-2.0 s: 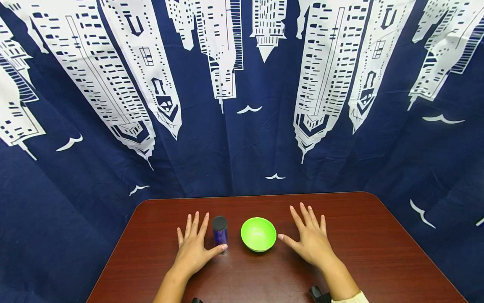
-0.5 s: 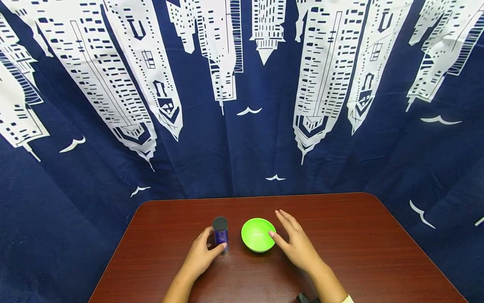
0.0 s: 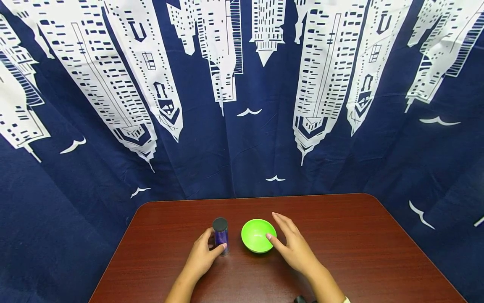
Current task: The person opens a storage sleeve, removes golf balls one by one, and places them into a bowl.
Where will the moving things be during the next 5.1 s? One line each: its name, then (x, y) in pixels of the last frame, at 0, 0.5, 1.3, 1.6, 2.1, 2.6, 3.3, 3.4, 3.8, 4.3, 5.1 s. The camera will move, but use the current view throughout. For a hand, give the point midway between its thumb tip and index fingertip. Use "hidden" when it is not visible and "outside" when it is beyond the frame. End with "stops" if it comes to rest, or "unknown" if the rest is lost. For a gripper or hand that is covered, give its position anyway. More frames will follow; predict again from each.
clear plastic tube sleeve: (222, 238) (223, 239) (231, 243) (233, 244) (236, 248) (236, 248) (237, 248) (237, 248) (235, 247) (233, 244) (228, 238)
black round cap: (220, 224) (223, 223) (243, 232) (247, 237) (250, 245) (251, 245) (252, 245) (252, 245) (254, 241) (257, 237) (277, 226)
blue golf ball: (221, 234) (223, 233) (237, 238) (239, 240) (242, 246) (243, 246) (243, 246) (243, 246) (242, 245) (242, 240) (234, 231)
blue golf ball: (222, 241) (223, 240) (229, 243) (232, 244) (234, 249) (235, 248) (235, 249) (235, 249) (234, 248) (232, 245) (228, 239)
left hand: (228, 236) (231, 235) (240, 240) (242, 243) (244, 248) (245, 248) (245, 248) (245, 248) (245, 248) (243, 243) (237, 236)
right hand: (274, 225) (268, 227) (255, 232) (250, 238) (251, 246) (253, 246) (253, 246) (254, 246) (255, 243) (260, 238) (280, 226)

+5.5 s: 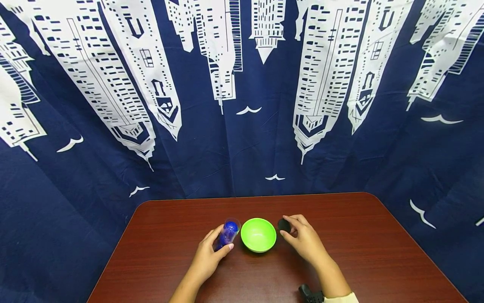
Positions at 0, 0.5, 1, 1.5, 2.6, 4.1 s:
black round cap: (284, 226) (289, 235) (288, 239) stops
blue golf ball: (231, 228) (231, 229) (232, 229) (232, 229) (231, 228) (240, 232)
right hand: (287, 225) (291, 234) (293, 239) (292, 238) (286, 220) (262, 234)

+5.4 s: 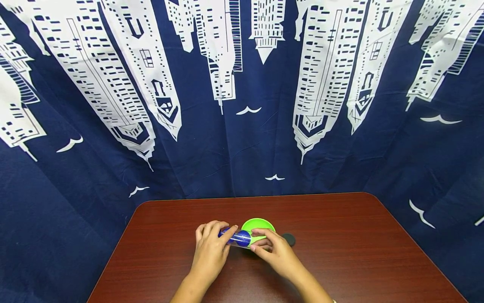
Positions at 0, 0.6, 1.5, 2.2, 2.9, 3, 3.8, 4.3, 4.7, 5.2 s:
clear plastic tube sleeve: (234, 237) (235, 237) (232, 239) (229, 232) stops
blue golf ball: (244, 238) (252, 240) (252, 237) (257, 228) (253, 231) (252, 232) (252, 235) stops
blue golf ball: (232, 237) (238, 237) (230, 239) (226, 234) stops
blue golf ball: (223, 232) (224, 232) (219, 235) (218, 240) stops
right hand: (256, 239) (256, 239) (257, 236) (261, 228) (257, 231) (256, 233) (255, 236) (256, 237) (255, 235) (254, 230)

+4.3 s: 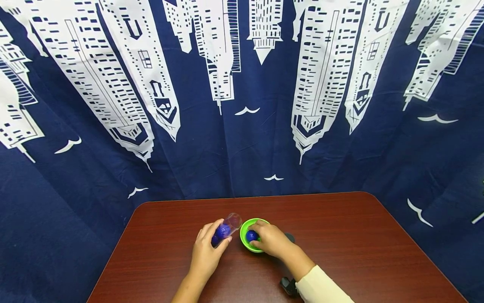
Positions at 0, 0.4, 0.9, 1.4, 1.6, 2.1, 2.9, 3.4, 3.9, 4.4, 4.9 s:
blue golf ball: (223, 231) (224, 232) (224, 231) (224, 231) (224, 231) (225, 232) (226, 231) (228, 230) (244, 234) (249, 234) (249, 234)
blue golf ball: (216, 240) (216, 240) (216, 240) (216, 240) (215, 240) (217, 238) (215, 228) (217, 228) (231, 231) (234, 232) (230, 233)
right hand: (255, 237) (254, 235) (254, 230) (256, 225) (256, 224) (257, 224) (254, 230) stops

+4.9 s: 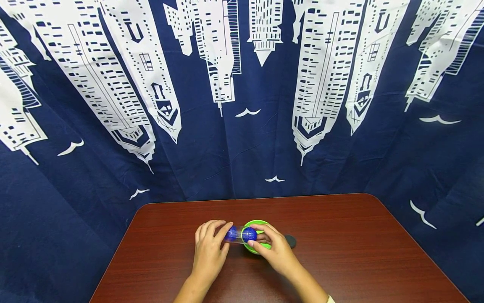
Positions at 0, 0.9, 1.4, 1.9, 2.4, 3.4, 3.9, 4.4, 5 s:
blue golf ball: (250, 236) (257, 227) (261, 228) (263, 233) (264, 236) stops
blue golf ball: (231, 234) (218, 237) (217, 236) (216, 237) (216, 237) (218, 237) stops
right hand: (254, 235) (260, 227) (265, 229) (266, 233) (269, 237) (268, 240) (267, 230) (266, 223) (263, 226)

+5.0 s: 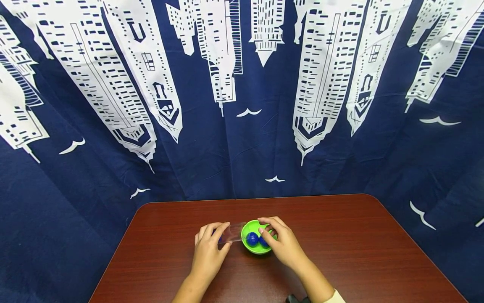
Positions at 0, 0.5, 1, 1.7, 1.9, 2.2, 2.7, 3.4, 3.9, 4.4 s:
blue golf ball: (220, 238) (218, 231) (219, 232) (235, 234) (250, 237) (250, 238) (251, 235) (256, 229) (257, 236) (256, 241)
right hand: (263, 225) (260, 229) (255, 235) (256, 235) (256, 236) (256, 236) (257, 234) (260, 229) (260, 236) (258, 241)

